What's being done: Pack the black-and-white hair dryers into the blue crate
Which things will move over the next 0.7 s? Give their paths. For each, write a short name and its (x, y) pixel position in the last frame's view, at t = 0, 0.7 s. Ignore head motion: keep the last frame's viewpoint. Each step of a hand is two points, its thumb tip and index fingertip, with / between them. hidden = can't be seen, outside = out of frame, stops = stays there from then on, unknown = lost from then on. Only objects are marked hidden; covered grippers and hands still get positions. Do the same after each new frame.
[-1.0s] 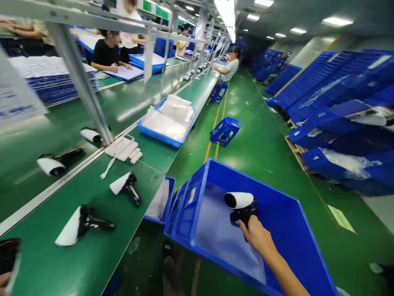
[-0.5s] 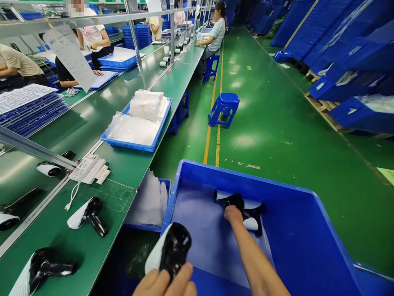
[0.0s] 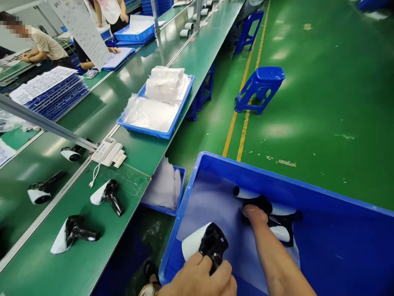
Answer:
black-and-white hair dryer: (205, 244) (210, 220)
left hand: (224, 276)/(221, 278) (235, 244)/(231, 241)
right hand: (242, 205)/(247, 209) (236, 256)/(227, 242)

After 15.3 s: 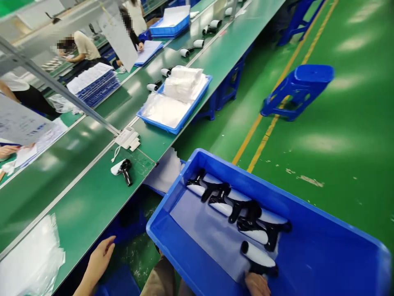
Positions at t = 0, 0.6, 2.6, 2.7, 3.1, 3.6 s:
black-and-white hair dryer: (122, 169) (122, 169) hidden (232, 268) (228, 265) (228, 265)
left hand: (112, 243)/(113, 238) (103, 215)/(96, 213) unknown

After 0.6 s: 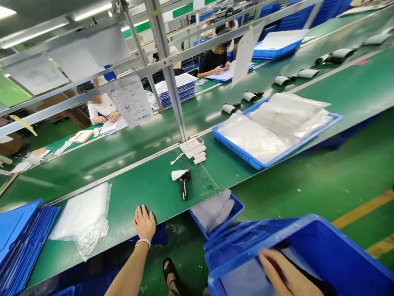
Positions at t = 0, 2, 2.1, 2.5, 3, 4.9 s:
black-and-white hair dryer: (182, 178) hidden outside outside outside hidden

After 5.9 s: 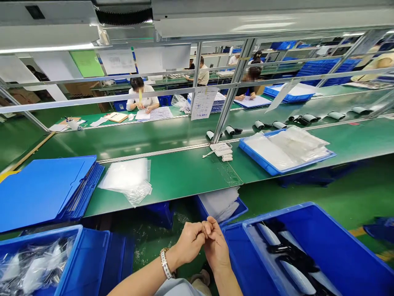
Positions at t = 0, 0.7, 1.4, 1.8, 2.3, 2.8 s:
black-and-white hair dryer: (211, 136) (211, 136) (211, 136) (211, 136) (211, 136) (186, 143)
left hand: (204, 235)/(205, 240) (189, 229)/(194, 234) (190, 214)/(186, 219) (179, 193)/(179, 196) (199, 138)/(197, 140) (201, 137)/(201, 135)
right hand: (208, 232)/(208, 221) (194, 223)/(195, 218) (190, 212)/(190, 207) (202, 185)/(201, 188) (234, 137)/(233, 134) unknown

